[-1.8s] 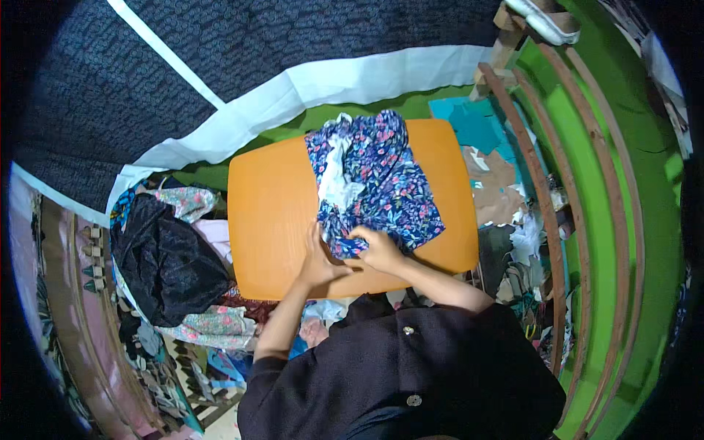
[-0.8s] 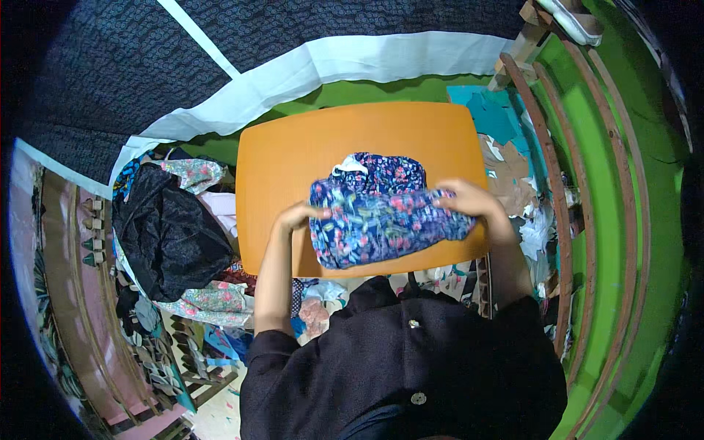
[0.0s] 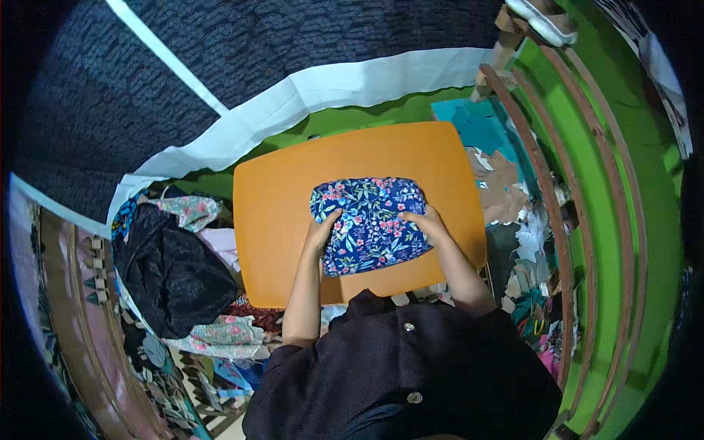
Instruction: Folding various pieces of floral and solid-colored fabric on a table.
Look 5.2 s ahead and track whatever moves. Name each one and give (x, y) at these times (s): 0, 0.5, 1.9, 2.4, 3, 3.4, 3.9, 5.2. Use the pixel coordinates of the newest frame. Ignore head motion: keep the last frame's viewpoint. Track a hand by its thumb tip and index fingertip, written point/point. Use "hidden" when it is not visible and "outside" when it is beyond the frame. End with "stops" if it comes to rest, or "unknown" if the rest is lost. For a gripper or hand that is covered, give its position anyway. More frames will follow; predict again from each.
blue floral garment: (370, 223) (423, 207) hidden hidden hidden hidden hidden hidden
black patterned fabric: (172, 273) (172, 273) (172, 273) (172, 273) (172, 273) (172, 273) (172, 273) (158, 301)
left hand: (339, 210)/(337, 207) (356, 156)/(372, 128) unknown
right hand: (401, 217)/(403, 208) (469, 282)/(502, 241) unknown

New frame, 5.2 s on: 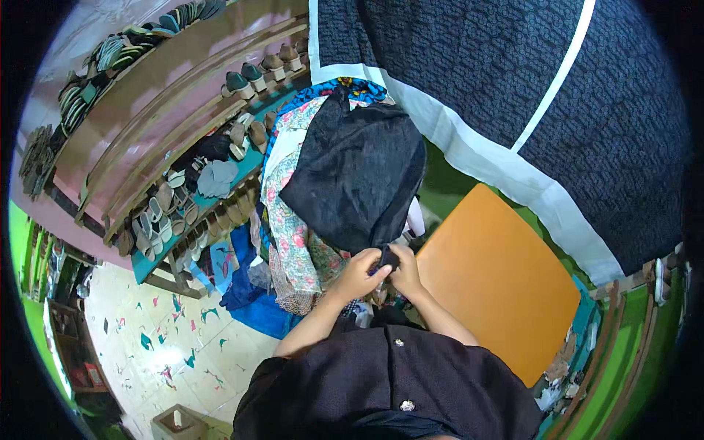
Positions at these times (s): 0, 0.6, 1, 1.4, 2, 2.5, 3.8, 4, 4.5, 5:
black patterned fabric: (357, 174) (386, 250) (401, 316) (405, 338) (435, 382) (458, 406) (430, 390) (434, 380) (456, 382) (437, 382)
left hand: (385, 268)/(381, 252) (343, 283)/(349, 272) (398, 376)/(414, 368) (405, 401)/(430, 381) (426, 327)/(438, 315) (459, 386)/(456, 377) (383, 335)/(378, 334) (371, 321)/(366, 324) (385, 321)/(382, 321) (379, 284)/(381, 292)
right hand: (387, 260)/(392, 242) (492, 337)/(487, 325) (440, 411)/(468, 383) (451, 423)/(455, 416) outside (507, 424)/(526, 410) (514, 407)/(519, 396) (534, 405)/(533, 395) (518, 419)/(526, 409) (528, 408)/(526, 401)

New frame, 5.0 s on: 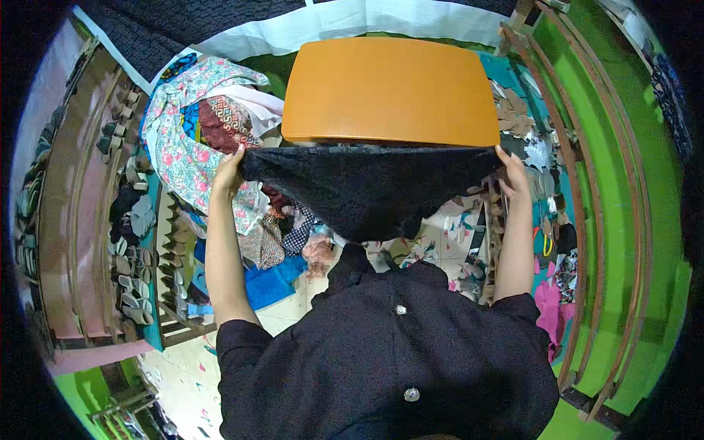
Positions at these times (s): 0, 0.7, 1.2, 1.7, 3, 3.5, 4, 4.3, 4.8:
black patterned fabric: (372, 187) (371, 180) (378, 170) (377, 173) (354, 165) (363, 133) (376, 42) (374, 11) (378, 37)
left hand: (242, 144)/(253, 151) (234, 149)/(245, 156) (245, 144)/(252, 147) (242, 135)/(250, 138) (201, 128)/(206, 133) (199, 73)/(204, 80) outside outside outside
right hand: (497, 151)/(490, 148) (508, 139)/(499, 137) (522, 134)/(517, 132) (516, 135)/(512, 134) (500, 118)/(497, 111) (524, 72)/(519, 66) outside outside outside

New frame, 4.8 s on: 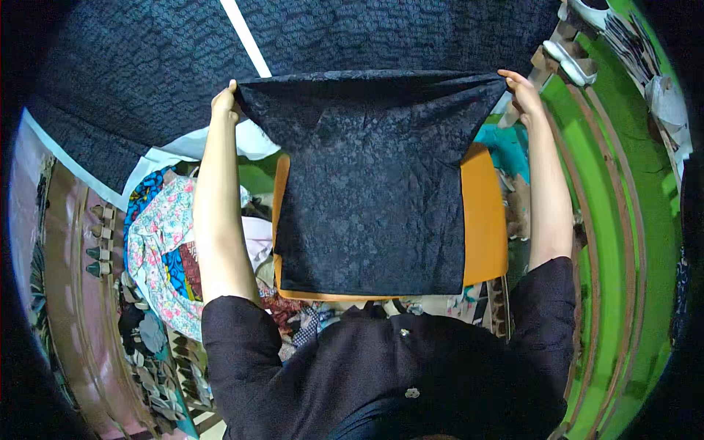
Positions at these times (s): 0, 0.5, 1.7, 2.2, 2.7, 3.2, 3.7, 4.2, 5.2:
black patterned fabric: (371, 181) (377, 226) (371, 232) (374, 236) (378, 237) (373, 235) (375, 123) (379, 210) (384, 245)
left hand: (230, 81)/(233, 85) (215, 146)/(219, 149) (273, 281)/(264, 273) (281, 245)/(273, 234) (298, 185)/(299, 165) (297, 185)/(300, 177) (258, 116)/(254, 108) (292, 266)/(296, 257) (283, 274)/(280, 266)
right hand: (504, 79)/(495, 71) (519, 141)/(515, 129) (463, 285)/(469, 278) (456, 252)/(468, 240) (458, 190)/(456, 171) (451, 183)/(449, 169) (493, 109)/(493, 97) (483, 254)/(478, 244) (493, 246)/(490, 244)

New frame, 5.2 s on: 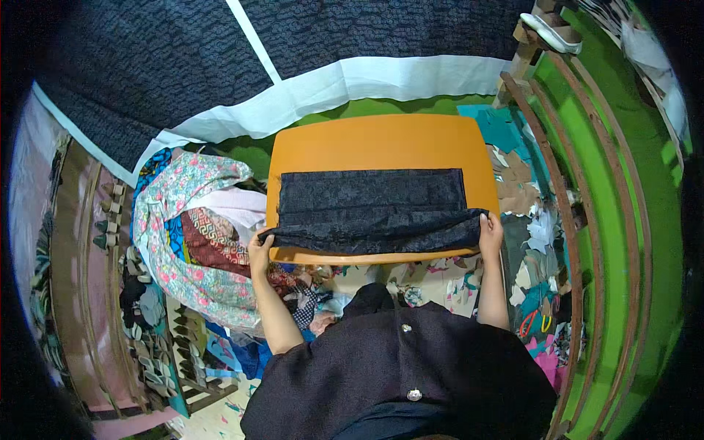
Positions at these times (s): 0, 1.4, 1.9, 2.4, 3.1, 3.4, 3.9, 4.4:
black patterned fabric: (372, 211) (372, 206) (379, 207) (380, 191) (376, 205) stops
left hand: (273, 235)/(271, 229) (302, 193)/(294, 179) (317, 191)/(318, 174) (306, 179)/(305, 168) (311, 233)/(312, 212) (320, 237)/(326, 221) (317, 232)/(321, 216) (373, 224)/(378, 204)
right hand: (483, 216)/(481, 215) (439, 187)/(449, 173) (455, 191)/(459, 169) (461, 177)/(463, 165) (460, 232)/(458, 213) (441, 239)/(440, 227) (447, 236)/(456, 227) (465, 229)/(469, 230)

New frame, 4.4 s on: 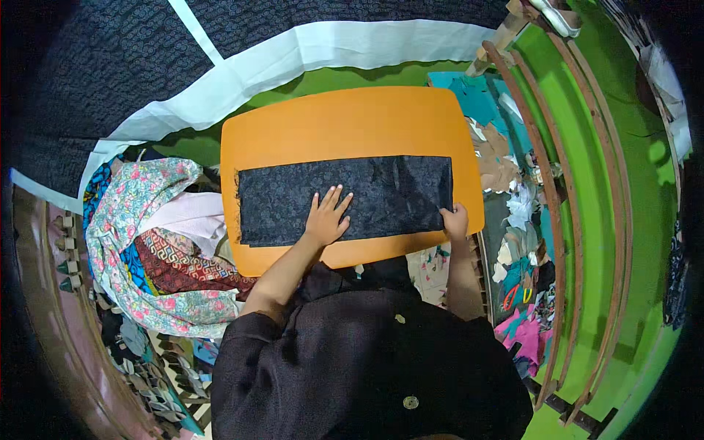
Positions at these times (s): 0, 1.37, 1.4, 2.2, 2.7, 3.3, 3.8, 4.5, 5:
black patterned fabric: (347, 199) (320, 204) (320, 205) (338, 212) (311, 213) (315, 214) (314, 220) (327, 213) (409, 211)
left hand: (348, 218)/(351, 195) (343, 214)/(329, 195) (342, 214)/(327, 193) (375, 205)/(365, 184) (282, 216)/(286, 208) (290, 215)/(278, 219) (292, 220)/(281, 220) (304, 213)/(299, 212) (386, 202)/(384, 183)
right hand: (444, 211)/(449, 211) (394, 207)/(408, 200) (393, 206)/(406, 200) (393, 197)/(405, 200) (300, 253)/(305, 237) (332, 206)/(338, 204) (330, 195)/(332, 179) (351, 200)/(350, 193) (449, 218)/(452, 209)

